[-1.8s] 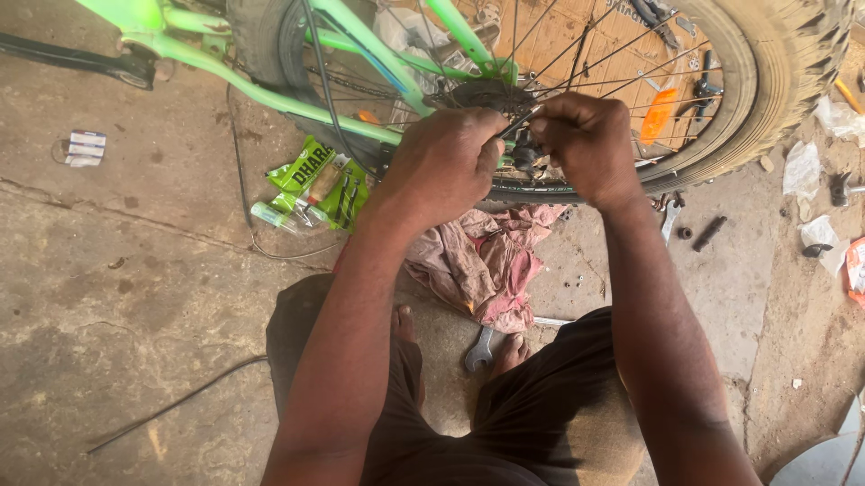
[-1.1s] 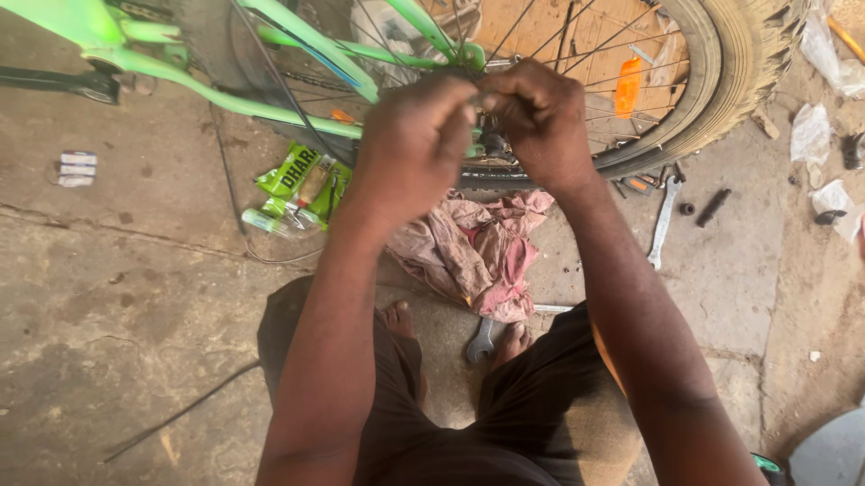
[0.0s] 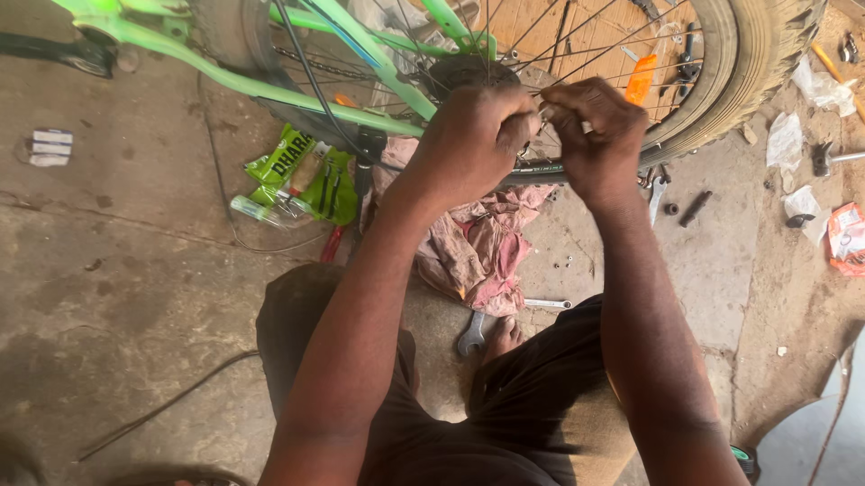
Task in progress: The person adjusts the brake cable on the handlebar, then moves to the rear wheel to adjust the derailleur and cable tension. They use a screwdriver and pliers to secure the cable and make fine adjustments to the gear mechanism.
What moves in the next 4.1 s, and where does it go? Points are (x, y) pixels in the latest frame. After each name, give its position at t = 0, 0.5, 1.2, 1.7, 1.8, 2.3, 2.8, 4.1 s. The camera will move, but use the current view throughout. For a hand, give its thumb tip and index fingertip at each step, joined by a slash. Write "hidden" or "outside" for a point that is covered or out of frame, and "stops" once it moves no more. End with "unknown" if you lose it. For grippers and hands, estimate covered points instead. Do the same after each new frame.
black brake cable with steel inner wire: (349, 143) (301, 152) (261, 157) (260, 158) (261, 157) (289, 136) (288, 121) (350, 122)
left hand: (530, 123)/(528, 131) (482, 128)/(486, 129) (439, 115)/(451, 110) (437, 114)/(448, 109) (439, 117)/(450, 110) (484, 119)/(489, 119) (459, 119)/(476, 104) (313, 18)/(317, 37)
right hand: (548, 104)/(549, 97) (545, 128)/(544, 114) (539, 132)/(539, 121) (533, 133)/(531, 124) (532, 133)/(530, 124) (518, 137)/(519, 134) (534, 148)/(529, 139) (534, 148)/(524, 125)

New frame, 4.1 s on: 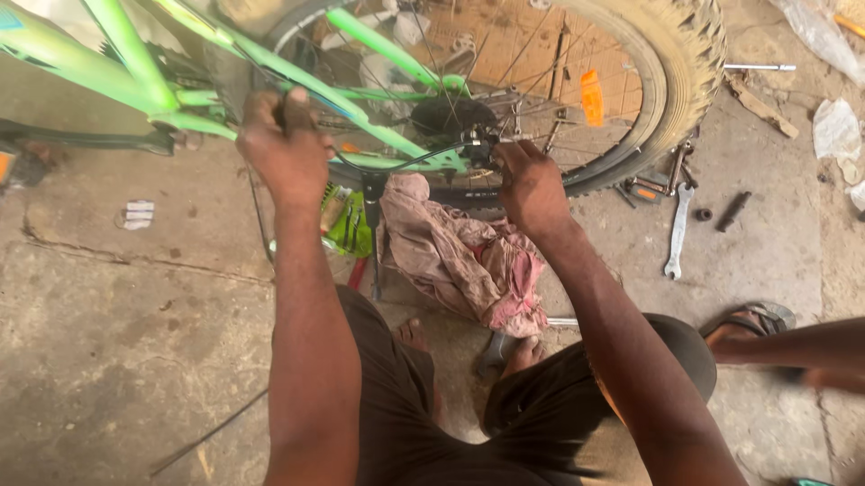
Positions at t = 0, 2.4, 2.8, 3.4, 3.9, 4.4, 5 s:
black brake cable with steel inner wire: (354, 166) (368, 113) (368, 113) (341, 115) (345, 121) (354, 122) (352, 126)
right hand: (513, 168)/(498, 148) (503, 145)/(493, 137) (512, 152)/(509, 143) (501, 151)/(495, 145) (494, 164)/(489, 141) (493, 147)/(490, 141) (488, 147)/(485, 144)

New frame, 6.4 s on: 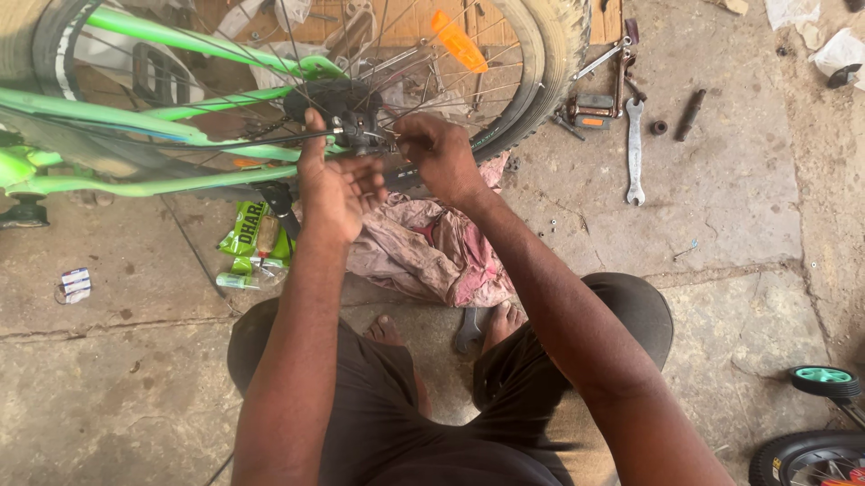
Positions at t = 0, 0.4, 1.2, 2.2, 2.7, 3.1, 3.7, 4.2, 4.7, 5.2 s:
left hand: (308, 120)/(369, 159) (308, 119)/(362, 149) (301, 124)/(359, 155) (301, 137)/(353, 170) (301, 137)/(362, 168) (302, 137)/(372, 164) (299, 137)/(364, 164) (307, 132)/(353, 155) (309, 135)/(347, 164) (307, 136)/(342, 173)
right hand: (407, 148)/(399, 131) (410, 150)/(402, 138) (387, 162)/(387, 137) (392, 157)/(389, 150) (389, 166)/(388, 157) (389, 164)/(388, 144) (392, 167)/(387, 149) (393, 150)/(387, 129) (395, 146)/(386, 120) (394, 142)/(388, 123)

